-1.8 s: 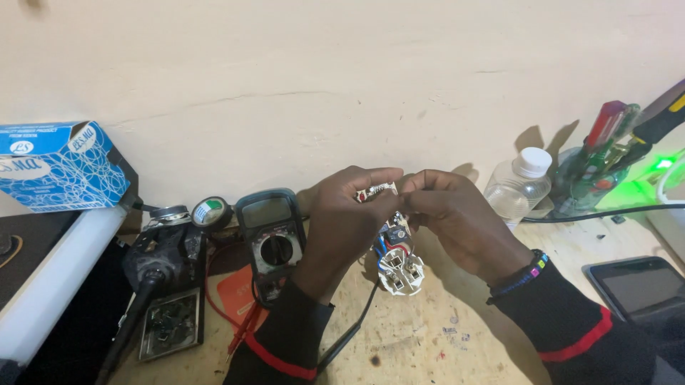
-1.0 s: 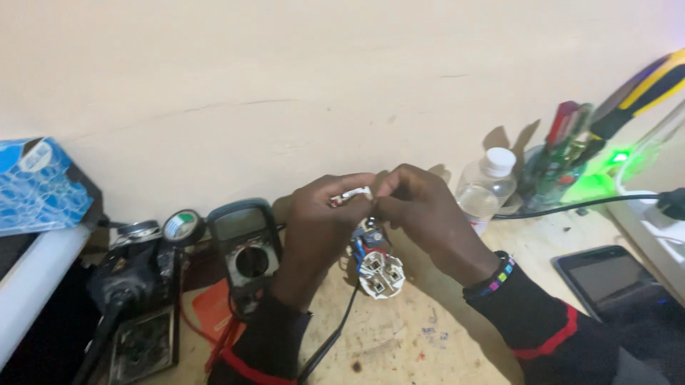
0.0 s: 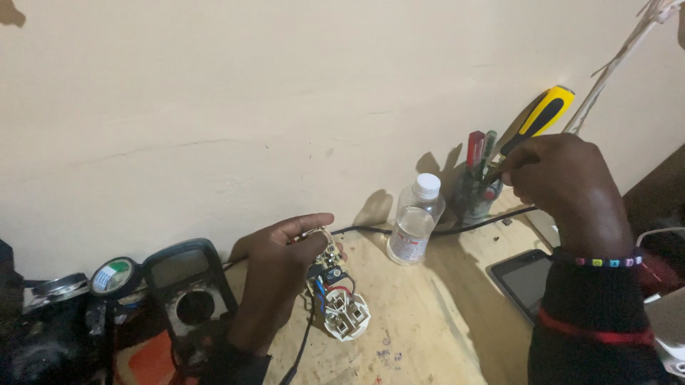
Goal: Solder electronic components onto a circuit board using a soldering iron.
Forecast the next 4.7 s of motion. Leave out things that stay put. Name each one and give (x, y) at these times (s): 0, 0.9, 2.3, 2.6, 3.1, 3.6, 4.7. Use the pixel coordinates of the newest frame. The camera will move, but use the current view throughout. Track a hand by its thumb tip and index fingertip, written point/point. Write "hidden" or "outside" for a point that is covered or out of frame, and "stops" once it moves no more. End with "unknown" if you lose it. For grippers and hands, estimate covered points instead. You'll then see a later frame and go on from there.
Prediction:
green circuit board with white plug: (330, 275) (333, 271) (313, 255) stops
metal tweezers: (492, 176) (544, 115) (370, 195) (370, 196) (370, 200) stops
left hand: (322, 240)/(336, 220) (328, 235)/(339, 217) (309, 225)/(314, 197) (312, 227)/(316, 199) (315, 223)/(319, 197) (307, 224)/(323, 202) (307, 224)/(322, 200)
right hand: (530, 183)/(500, 179) (631, 74)/(576, 96) (339, 214)/(340, 202) (335, 219)/(336, 207) (332, 219)/(336, 209) (333, 219)/(337, 222) (334, 220)/(342, 220)

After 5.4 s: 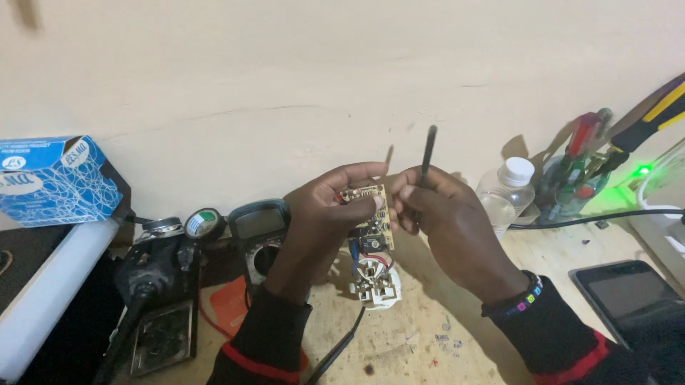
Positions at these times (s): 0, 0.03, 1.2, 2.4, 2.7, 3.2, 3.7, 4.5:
green circuit board with white plug: (371, 234) (372, 234) (368, 218) (379, 231) (383, 233) stops
metal tweezers: (425, 171) (422, 171) (432, 171) (437, 171) (437, 173) (436, 173) (437, 174) (437, 179)
left hand: (378, 204)/(388, 170) (378, 204)/(387, 169) (384, 237)/(374, 207) (385, 215)/(390, 195) (385, 220)/(394, 199) (384, 218)/(397, 198) (379, 218)/(396, 196) (381, 217)/(396, 202)

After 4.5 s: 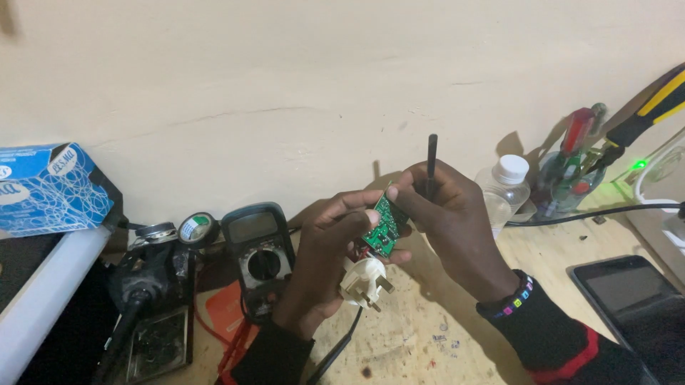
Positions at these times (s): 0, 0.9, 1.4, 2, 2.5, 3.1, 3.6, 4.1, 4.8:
green circuit board with white plug: (381, 236) (379, 235) (379, 227) (373, 221) (375, 224) stops
left hand: (376, 216)/(391, 201) (372, 214)/(392, 199) (367, 213)/(387, 196) (356, 207)/(380, 188) (360, 210)/(387, 192) (369, 219)/(386, 195) (374, 224)/(391, 200) (382, 228)/(394, 205) (391, 235)/(402, 204)
right hand: (391, 189)/(398, 198) (391, 192)/(398, 193) (404, 179)/(408, 191) (404, 219)/(408, 228) (398, 239)/(409, 245) (392, 239)/(404, 243) (390, 238)/(404, 254) (394, 242)/(405, 249) (407, 237)/(405, 247)

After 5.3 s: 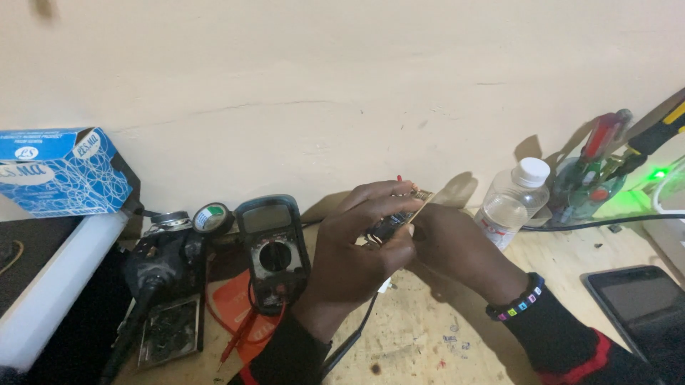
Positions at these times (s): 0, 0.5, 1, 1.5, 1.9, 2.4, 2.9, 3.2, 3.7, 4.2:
green circuit board with white plug: (396, 225) (394, 222) (388, 220) (410, 234) (400, 242) (402, 214) (395, 212) (390, 210) (405, 243) (391, 210)
black corded soldering iron: (146, 299) (146, 299) (146, 299) (146, 299) (146, 299) (155, 287) (245, 307) (559, 241) (519, 213) (507, 216)
left hand: (405, 234)/(421, 203) (395, 213)/(404, 195) (388, 205)/(393, 186) (411, 194)/(417, 189) (414, 191)/(415, 190) (403, 202)/(413, 187) (417, 200)/(423, 174) (391, 199)/(403, 183) (418, 214)/(427, 224) (388, 193)/(401, 182)
right hand: (423, 231)/(418, 240) (410, 245)/(408, 233) (407, 237)/(407, 226) (407, 190)/(407, 185) (390, 188)/(390, 174) (167, 319)/(163, 315) (254, 297)/(254, 281) (545, 209)/(535, 220) (494, 197)/(487, 206) (485, 195)/(473, 226)

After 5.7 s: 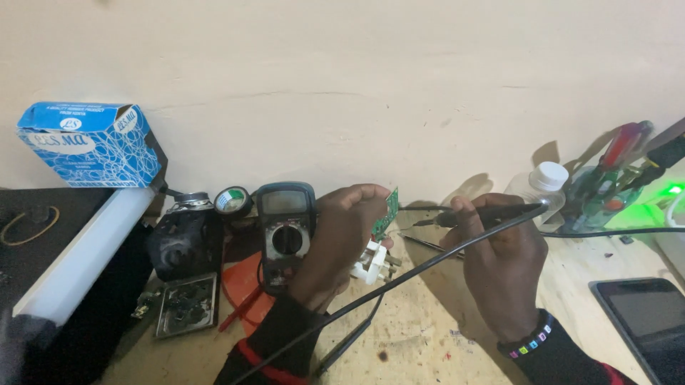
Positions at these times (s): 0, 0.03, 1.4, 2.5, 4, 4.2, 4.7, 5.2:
black corded soldering iron: (479, 216) (480, 216) (505, 220) (506, 218) (507, 218) (504, 218) (499, 215) (508, 224)
right hand: (458, 198)/(451, 220) (458, 200)/(456, 216) (502, 199)/(484, 215) (502, 197)/(492, 211) (506, 198)/(495, 207) (494, 194)/(485, 222) (487, 204)/(492, 208) (506, 205)/(507, 213)

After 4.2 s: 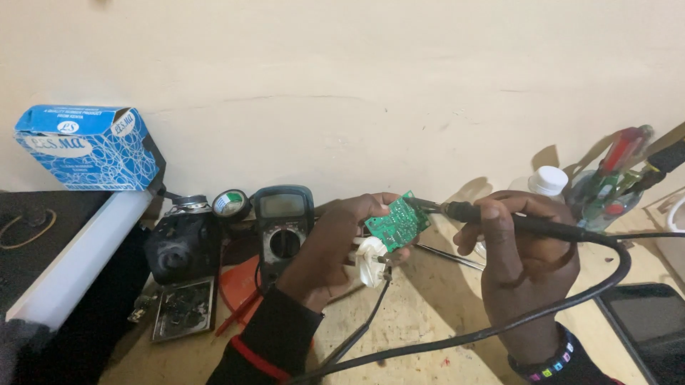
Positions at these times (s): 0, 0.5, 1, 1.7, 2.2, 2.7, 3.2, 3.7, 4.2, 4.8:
right hand: (492, 196)/(484, 224) (486, 206)/(491, 210) (505, 207)/(506, 215) (497, 200)/(503, 215) (509, 196)/(501, 214) (502, 199)/(503, 211) (508, 197)/(507, 212) (498, 200)/(499, 214) (489, 201)/(494, 219) (508, 198)/(504, 220)

